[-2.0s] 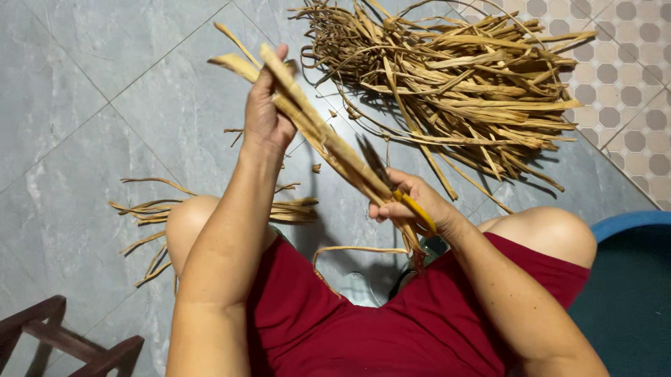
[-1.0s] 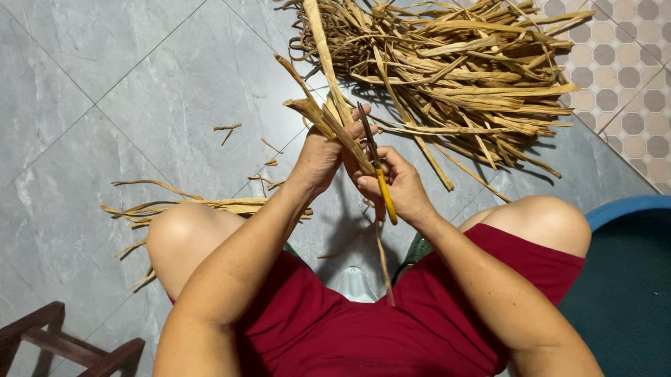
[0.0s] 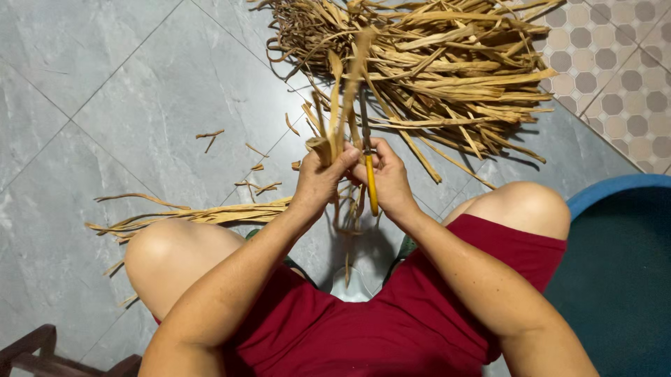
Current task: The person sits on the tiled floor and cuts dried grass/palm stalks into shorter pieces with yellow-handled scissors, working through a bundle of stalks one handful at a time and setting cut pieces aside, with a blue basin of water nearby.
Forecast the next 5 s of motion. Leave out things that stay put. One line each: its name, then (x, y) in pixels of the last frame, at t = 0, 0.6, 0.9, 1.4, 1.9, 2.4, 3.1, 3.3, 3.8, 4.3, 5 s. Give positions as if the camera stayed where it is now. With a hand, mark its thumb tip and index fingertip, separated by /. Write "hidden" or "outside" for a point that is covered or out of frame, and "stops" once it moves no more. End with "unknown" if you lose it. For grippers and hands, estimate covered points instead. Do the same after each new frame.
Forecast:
yellow-handled scissors: (368, 155) (405, 134) (407, 134) (408, 131) (360, 171) (377, 147) (370, 151) (362, 154) (406, 127) (415, 126) (385, 145)
handful of dried stalks: (342, 147) (362, 162) (367, 166) (378, 165) (319, 151) (340, 161) (339, 162) (338, 161) (346, 182) (347, 189) (336, 186)
left hand: (355, 150)/(356, 148) (364, 174)/(367, 160) (365, 184)/(370, 173) (371, 196)/(369, 193) (316, 111)/(320, 100) (361, 148)/(359, 140) (355, 144)/(353, 132) (354, 141)/(350, 139) (373, 174)/(373, 163) (355, 160)/(371, 172) (363, 170)/(363, 155)
right hand: (355, 165)/(359, 149) (382, 136)/(391, 128) (390, 133)/(393, 132) (389, 133)/(394, 117) (342, 181)/(344, 161) (358, 163)/(358, 137) (353, 164)/(355, 146) (346, 168)/(349, 149) (378, 135)/(392, 112) (392, 135)/(397, 113) (363, 153)/(373, 131)

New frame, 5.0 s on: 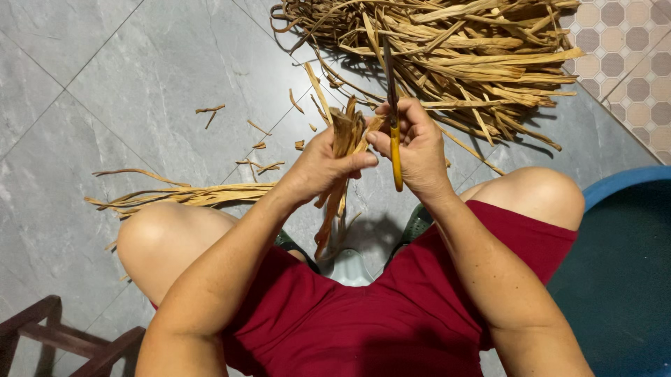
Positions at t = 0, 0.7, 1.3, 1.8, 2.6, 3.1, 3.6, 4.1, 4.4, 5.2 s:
yellow-handled scissors: (394, 126) (425, 114) (423, 111) (390, 159) (406, 134) (402, 112) (402, 121) (371, 150) (367, 149) (363, 152)
handful of dried stalks: (341, 168) (346, 175) (331, 162) (312, 161) (328, 165) (341, 164) (331, 157) (328, 149) (324, 148) (326, 153)
left hand: (369, 152)/(370, 136) (356, 136)/(379, 147) (353, 133)/(358, 127) (329, 128)/(335, 130) (346, 138)/(354, 122) (368, 147)/(358, 105) (349, 129)/(345, 124) (334, 114)/(335, 107) (334, 117)/(332, 110) (332, 118)/(333, 117)
right hand: (371, 134)/(382, 110) (393, 132)/(402, 101) (392, 125)/(406, 93) (369, 183)/(373, 146) (374, 151)/(386, 121) (377, 130)/(383, 103) (371, 134)/(382, 103) (344, 163)/(357, 125) (340, 167)/(355, 125) (334, 170)/(354, 126)

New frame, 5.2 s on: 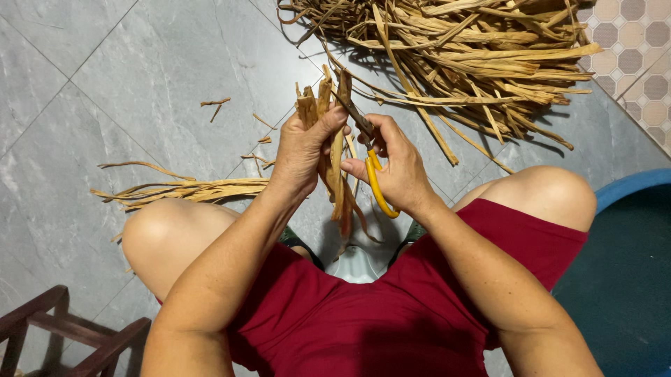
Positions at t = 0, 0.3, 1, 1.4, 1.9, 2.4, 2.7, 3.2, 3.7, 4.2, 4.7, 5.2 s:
yellow-handled scissors: (370, 149) (370, 148) (406, 131) (393, 132) (410, 113) (421, 111) (426, 110) (426, 112) (416, 114) (375, 140) (368, 145) (394, 125)
handful of dried stalks: (332, 149) (333, 149) (341, 154) (350, 156) (353, 156) (349, 156) (326, 141) (336, 151) (338, 152) (333, 143) (336, 145) (341, 151)
left hand: (339, 113)/(340, 111) (338, 107)/(341, 114) (344, 110)/(354, 111) (369, 141)/(361, 101) (369, 135)/(378, 108) (361, 128)/(373, 126) (327, 100)/(330, 99) (363, 128)/(367, 123) (368, 137)/(369, 132) (341, 110)/(346, 106) (338, 107)/(347, 108) (343, 110)/(353, 102)
right hand: (340, 166)/(361, 122) (342, 159)/(356, 131) (370, 139)/(387, 112) (361, 139)/(378, 109) (384, 124)/(394, 97) (388, 127)/(399, 93) (394, 126)/(407, 93) (391, 125)/(406, 90) (382, 129)/(399, 98) (348, 162)/(370, 115) (339, 162)/(361, 125) (361, 137)/(378, 113)

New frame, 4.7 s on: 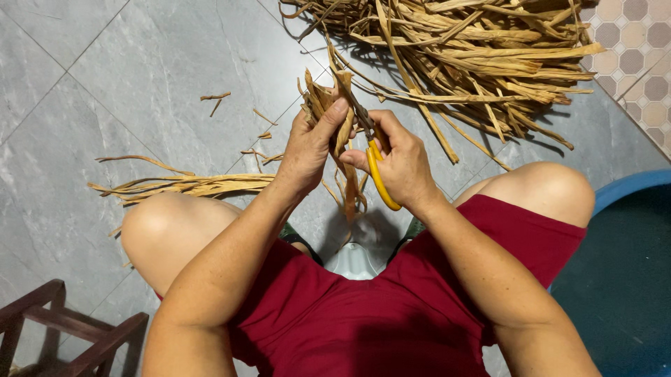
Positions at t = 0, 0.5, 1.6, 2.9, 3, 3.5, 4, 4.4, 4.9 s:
yellow-handled scissors: (370, 141) (397, 122) (409, 105) (374, 132) (374, 132) (372, 136) (395, 113) (368, 129) (426, 109)
handful of dried stalks: (338, 141) (342, 148) (351, 152) (333, 137) (333, 137) (334, 138) (335, 137) (344, 135) (396, 118)
left hand: (340, 103)/(350, 104) (346, 106)/(356, 98) (355, 121)/(371, 109) (340, 101)/(341, 96) (341, 103)/(341, 99) (339, 101)/(341, 98) (338, 101)/(348, 101) (355, 93)/(349, 78) unknown
right hand: (340, 158)/(363, 121) (363, 134)/(380, 110) (380, 124)/(386, 96) (347, 155)/(372, 108) (346, 153)/(370, 108) (346, 155)/(369, 119) (366, 127)/(376, 108) (346, 150)/(355, 118) (400, 103)/(408, 95)

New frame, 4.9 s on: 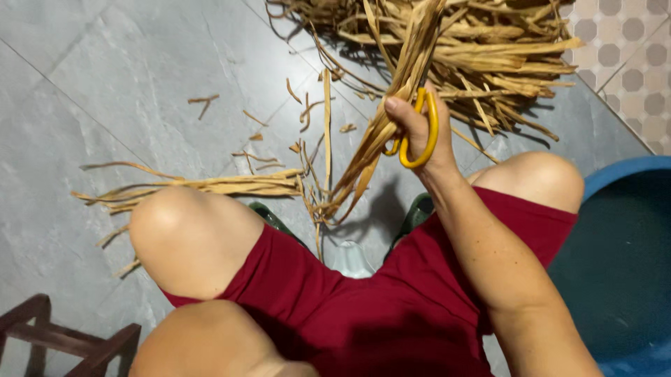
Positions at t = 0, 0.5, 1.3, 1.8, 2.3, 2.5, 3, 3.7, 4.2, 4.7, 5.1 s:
yellow-handled scissors: (417, 105) (459, 99) (425, 141) (446, 111) (375, 165) (381, 168) (376, 170) (374, 176) (387, 165) (382, 160) (378, 168)
handful of dried stalks: (388, 115) (416, 114) (287, 105) (222, 118) (295, 130) (298, 132) (299, 136) (296, 143) (297, 143) (300, 146) (301, 152)
right hand: (391, 99)/(398, 92) (438, 82)/(445, 76) (416, 122)/(416, 123) (423, 118)/(435, 108) (357, 190)/(358, 151) (362, 182)/(362, 163) (354, 199)/(362, 158) (350, 199)/(360, 165) (363, 176)/(370, 171) (359, 182)/(366, 152) (356, 194)/(361, 164)

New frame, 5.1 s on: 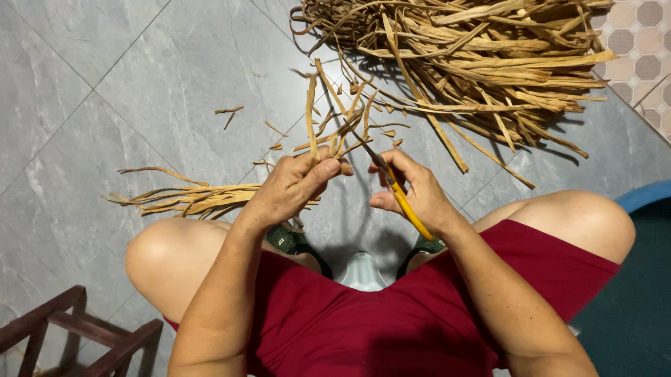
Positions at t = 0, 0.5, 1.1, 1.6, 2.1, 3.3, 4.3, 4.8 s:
yellow-handled scissors: (392, 180) (404, 137) (478, 94) (360, 181) (362, 174) (326, 186) (312, 188) (339, 169)
handful of dried stalks: (317, 162) (292, 169) (238, 162) (243, 164) (261, 177) (221, 203) (246, 214) (240, 200)
left hand: (331, 162)/(345, 169) (297, 162)/(322, 185) (219, 163)/(262, 184) (226, 155)/(268, 177) (263, 167)/(290, 192) (205, 208)/(242, 233) (239, 221)/(277, 229) (220, 198)/(259, 228)
right hand: (369, 205)/(376, 175) (372, 156)/(395, 122) (441, 102)/(476, 81) (352, 204)/(342, 164) (351, 188)/(338, 169) (335, 179)/(304, 180) (332, 170)/(289, 190) (347, 147)/(320, 165)

